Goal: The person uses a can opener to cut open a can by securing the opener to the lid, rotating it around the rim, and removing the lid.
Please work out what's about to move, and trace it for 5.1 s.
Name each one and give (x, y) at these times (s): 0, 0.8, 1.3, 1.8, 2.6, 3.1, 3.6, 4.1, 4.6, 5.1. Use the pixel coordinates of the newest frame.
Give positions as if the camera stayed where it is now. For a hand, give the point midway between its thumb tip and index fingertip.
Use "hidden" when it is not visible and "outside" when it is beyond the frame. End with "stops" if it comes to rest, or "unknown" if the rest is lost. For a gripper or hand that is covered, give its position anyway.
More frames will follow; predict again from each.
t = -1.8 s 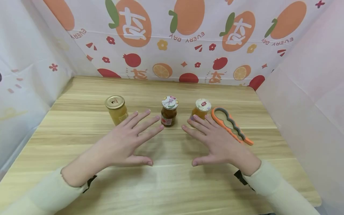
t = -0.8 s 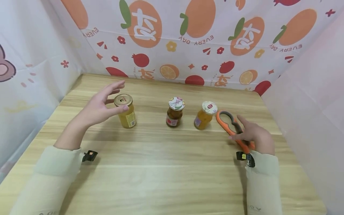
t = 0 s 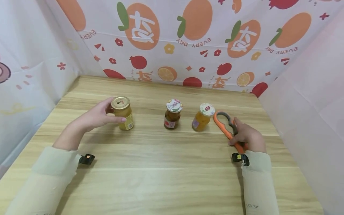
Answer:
orange and gray jar opener: (230, 129) (231, 119) (232, 95) (198, 103) (177, 111) (161, 123) (162, 129) (163, 132) (160, 135) (159, 135)
tall glass jar of yellow jam: (124, 116) (126, 119) (133, 123) (142, 130) (159, 140) (161, 142) (164, 147) stops
gold metal lid: (120, 103) (122, 106) (131, 110) (142, 117) (161, 129) (164, 128) (167, 132) stops
left hand: (115, 112) (117, 114) (125, 120) (135, 125) (153, 137) (158, 139) (165, 139) (164, 142) (160, 142) (164, 142)
right hand: (222, 132) (227, 118) (231, 100) (203, 107) (182, 116) (170, 127) (170, 131) (171, 135) (167, 135) (167, 138)

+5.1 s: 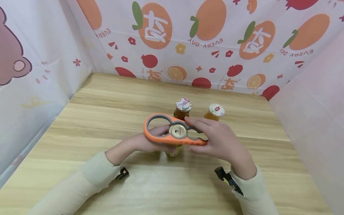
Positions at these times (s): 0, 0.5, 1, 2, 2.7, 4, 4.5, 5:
orange and gray jar opener: (174, 131) (173, 131) (171, 137) (171, 137) (172, 139) (182, 136) stops
tall glass jar of yellow jam: (174, 147) (174, 148) (173, 152) hidden (174, 143) (171, 139) (168, 134) (163, 129)
gold metal lid: (178, 131) (178, 132) (178, 135) (179, 130) (179, 132) (190, 130) stops
right hand: (177, 136) (182, 133) (179, 132) (176, 119) (172, 119) (183, 117) stops

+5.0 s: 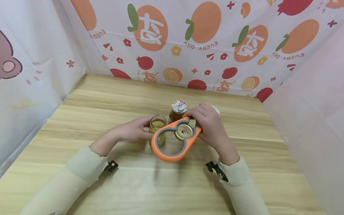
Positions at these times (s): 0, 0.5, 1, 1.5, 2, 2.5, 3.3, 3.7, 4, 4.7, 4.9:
tall glass jar of yellow jam: (158, 131) (154, 128) (149, 126) (146, 122) (143, 119) (140, 115) (138, 112) stops
left hand: (153, 131) (149, 128) (144, 125) (140, 120) (138, 117) (136, 112) (132, 106) (123, 92) (108, 77) (147, 110) (156, 121)

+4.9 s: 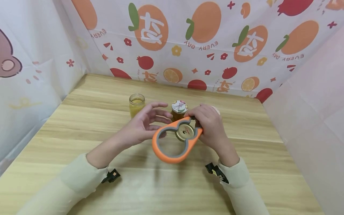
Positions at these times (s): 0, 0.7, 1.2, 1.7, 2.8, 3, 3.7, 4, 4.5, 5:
orange and gray jar opener: (177, 139) (171, 142) (169, 143) (169, 142) (176, 134) stops
gold metal lid: (185, 133) (179, 135) (177, 137) (177, 136) (166, 128) (162, 128) (155, 130) (152, 131) (146, 135) (144, 138)
left hand: (157, 119) (165, 127) (167, 129) (168, 133) (163, 127) (162, 128) (153, 134) (150, 135) (142, 139) (139, 143)
right hand: (178, 118) (171, 122) (169, 122) (172, 120) (182, 115) stops

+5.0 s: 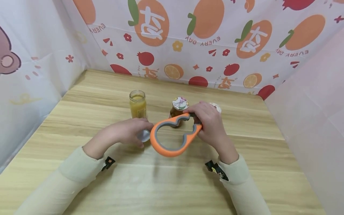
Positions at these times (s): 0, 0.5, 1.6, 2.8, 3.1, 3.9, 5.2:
orange and gray jar opener: (176, 133) (176, 132) (177, 132) (182, 125) (184, 124) (183, 126) (181, 126)
gold metal lid: (145, 136) (141, 133) (138, 135) (132, 132) stops
glass jar of dark red jam: (177, 113) (177, 113) (177, 113) (177, 113) (177, 113) (175, 117) (174, 129)
white lid with purple floral print: (180, 103) (180, 103) (180, 103) (180, 103) (180, 103) (180, 104) (180, 119)
left hand: (139, 141) (134, 141) (130, 136) (157, 119) (159, 109) (171, 110) (176, 127)
right hand: (182, 114) (182, 112) (182, 113) (188, 110) (186, 110) stops

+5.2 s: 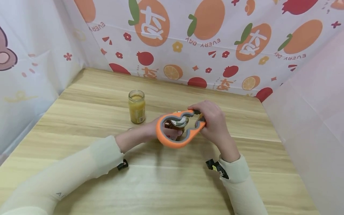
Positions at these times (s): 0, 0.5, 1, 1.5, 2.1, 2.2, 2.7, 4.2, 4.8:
orange and gray jar opener: (181, 127) (176, 129) (170, 133) (170, 135) (170, 134) (170, 134) (172, 134) (175, 138) (175, 137)
glass jar of dark red jam: (175, 130) (173, 133) (170, 138) (171, 140) (170, 139) (170, 139) (171, 140) (173, 144) (172, 143)
white lid with purple floral print: (180, 120) (179, 125) (177, 130) stops
left hand: (175, 128) (174, 121) (175, 134) stops
right hand: (184, 113) (179, 114) (177, 116) (177, 119) (177, 122) (177, 124) (174, 125) (168, 118) (168, 117)

